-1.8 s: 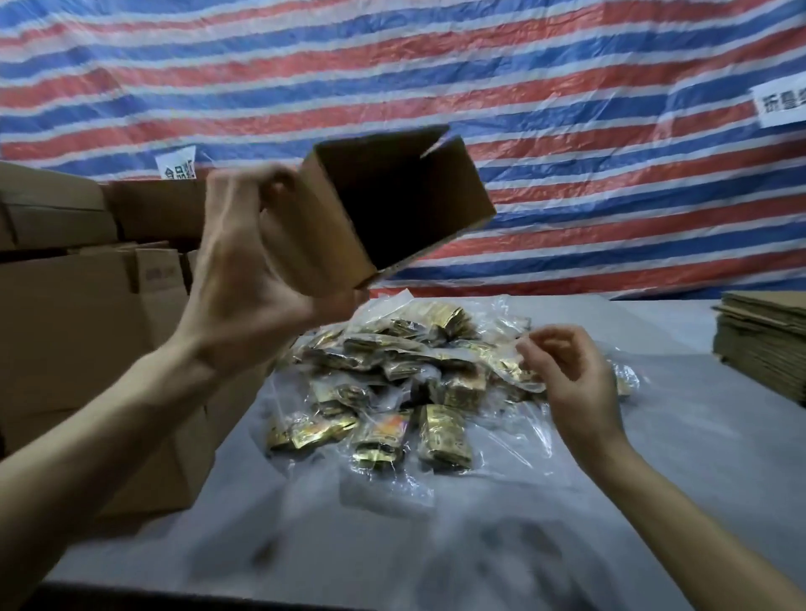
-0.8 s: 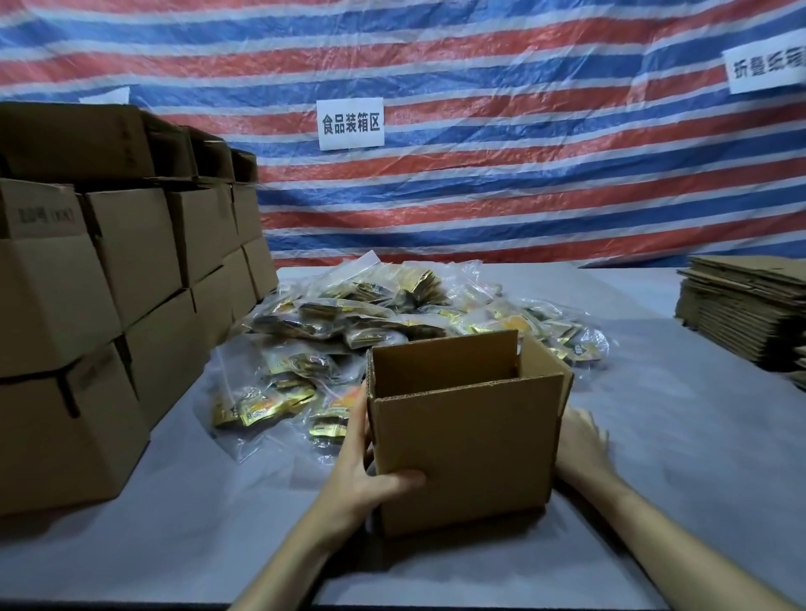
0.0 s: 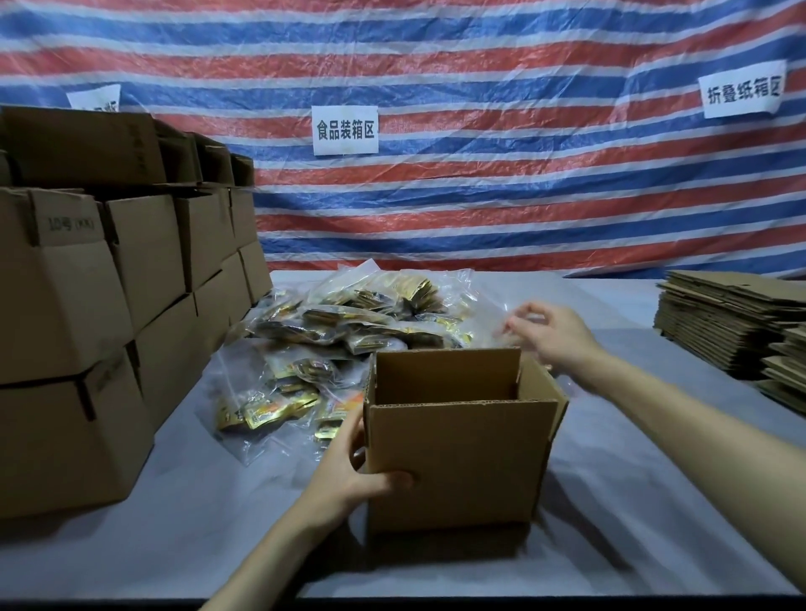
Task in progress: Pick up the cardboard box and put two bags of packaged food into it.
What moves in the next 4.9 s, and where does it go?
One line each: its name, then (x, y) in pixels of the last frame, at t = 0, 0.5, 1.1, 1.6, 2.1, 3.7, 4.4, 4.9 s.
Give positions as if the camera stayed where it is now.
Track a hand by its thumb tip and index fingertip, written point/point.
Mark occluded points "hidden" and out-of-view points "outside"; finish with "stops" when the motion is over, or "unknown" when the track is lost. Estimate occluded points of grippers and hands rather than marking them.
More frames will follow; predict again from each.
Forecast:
open cardboard box: (460, 441) (443, 443) (444, 443) (445, 441) (444, 447) (452, 448) (436, 443) (433, 441)
clear bag of gold food packets: (485, 333) (473, 278) (462, 305) (433, 300) (395, 420) hidden hidden hidden
left hand: (415, 482)/(391, 412) (394, 493)/(370, 418) (400, 502)/(372, 408) (397, 495)/(373, 410) (395, 499)/(374, 413) (399, 505)/(374, 413) (385, 508)/(374, 432) (382, 505)/(372, 440)
right hand: (507, 316)/(503, 326) (503, 204)/(490, 203) (485, 148)/(473, 151) (465, 146)/(452, 152) (438, 354)/(432, 356) (397, 388)/(407, 395) (559, 391)/(558, 393) (539, 395)/(539, 406)

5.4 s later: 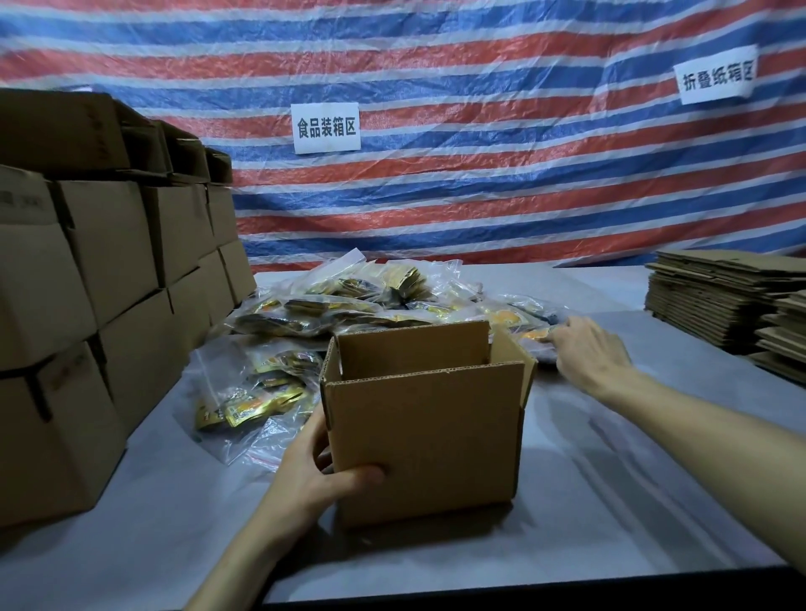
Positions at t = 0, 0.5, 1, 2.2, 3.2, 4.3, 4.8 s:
clear bag of gold food packets: (544, 333) (588, 364) (599, 391) (469, 204) (388, 348) (389, 362) hidden
right hand: (567, 343)/(559, 342) (581, 281)/(587, 296) (589, 314)/(589, 325) (499, 52)/(488, 58) (422, 301)/(421, 312) (426, 352)/(425, 342) unknown

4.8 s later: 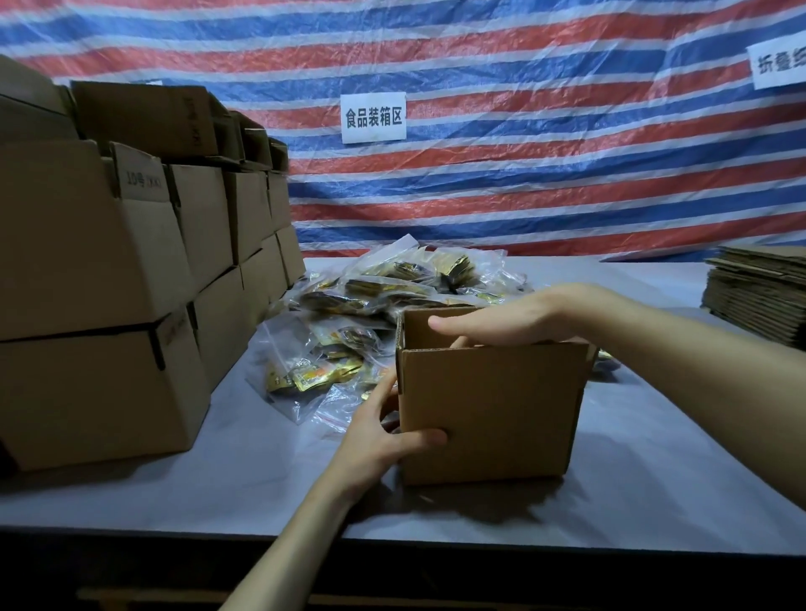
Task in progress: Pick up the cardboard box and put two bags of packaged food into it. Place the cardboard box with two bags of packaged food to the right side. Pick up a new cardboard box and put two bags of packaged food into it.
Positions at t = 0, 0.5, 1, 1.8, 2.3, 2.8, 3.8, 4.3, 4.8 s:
open cardboard box: (491, 401) (496, 400) (560, 405) outside outside outside stops
open cardboard box with printed label: (94, 239) (94, 239) (94, 239) (94, 239) (94, 239) (94, 239) (43, 227) (162, 151) (494, 296)
left hand: (442, 445)/(419, 376) (442, 443)/(423, 383) (478, 434)/(464, 405) (708, 479)/(706, 477) (653, 466)/(649, 472) (503, 445)/(499, 440) (119, 174)/(118, 170) (180, 28)/(162, 23) (467, 227)/(472, 205)

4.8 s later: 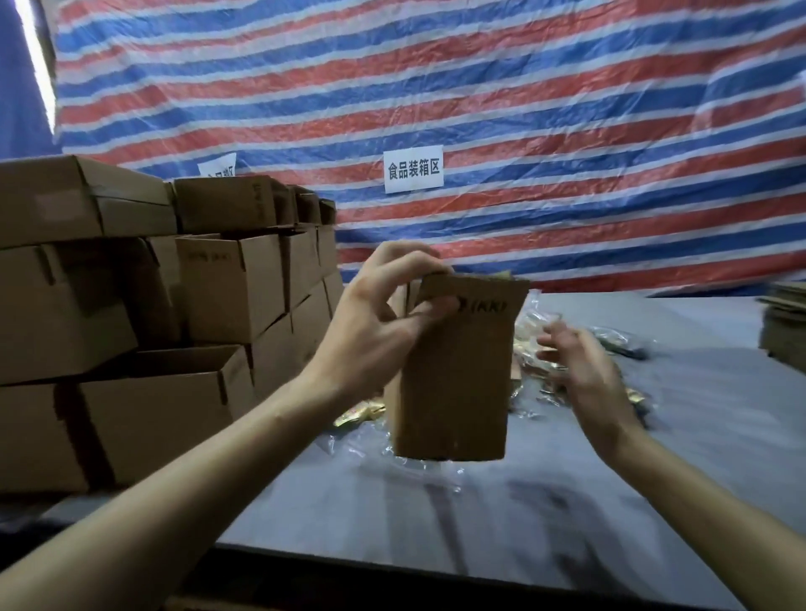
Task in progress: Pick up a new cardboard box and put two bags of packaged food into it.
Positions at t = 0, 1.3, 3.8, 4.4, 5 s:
open cardboard box with printed label: (453, 365) (570, 447) (560, 454) stops
clear bag of gold food packets: (414, 425) (414, 425) (550, 302) (573, 371) (550, 386)
left hand: (454, 300)/(456, 284) (421, 469)/(440, 449) (545, 190)/(543, 195) (547, 341)/(545, 355) (533, 384)/(513, 399)
right hand: (552, 318)/(535, 325) (594, 469)/(608, 414) (572, 491)/(584, 414) (568, 494)/(586, 415) (569, 498)/(586, 420)

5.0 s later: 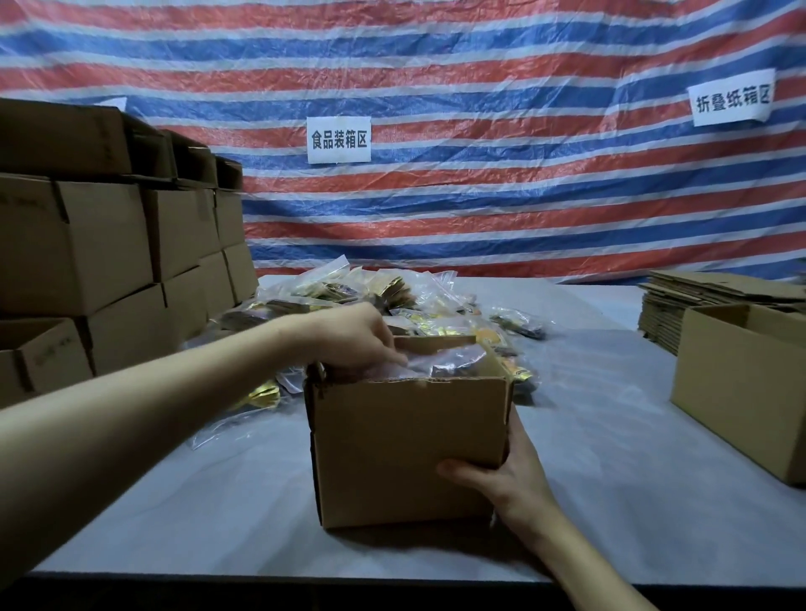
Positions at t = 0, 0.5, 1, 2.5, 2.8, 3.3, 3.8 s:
clear bag of gold food packets: (428, 363) (419, 368) hidden (379, 376) stops
clear bag of gold food packets: (256, 358) (256, 358) (256, 358) (256, 358) (247, 355) (266, 357) (276, 386)
left hand: (410, 361)/(389, 377) (413, 344)/(432, 359) (475, 337)/(455, 379) (212, 383)/(202, 370) (189, 381)/(195, 396) (227, 301)/(230, 320) (290, 331)/(271, 336)
right hand: (435, 480)/(465, 397) (435, 482)/(466, 391) (431, 486)/(465, 382) (443, 499)/(463, 389) (439, 497)/(460, 394) (438, 485)/(463, 401) (438, 476)/(464, 399)

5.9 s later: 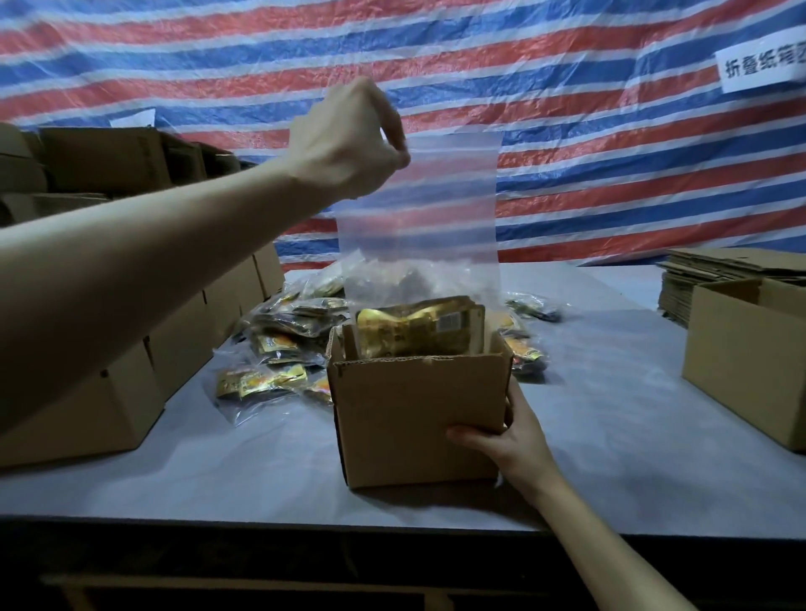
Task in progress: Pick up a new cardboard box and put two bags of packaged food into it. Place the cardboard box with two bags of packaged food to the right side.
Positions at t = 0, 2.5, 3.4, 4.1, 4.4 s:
open cardboard box with printed label: hidden (428, 400) (680, 385) (716, 367) (721, 360)

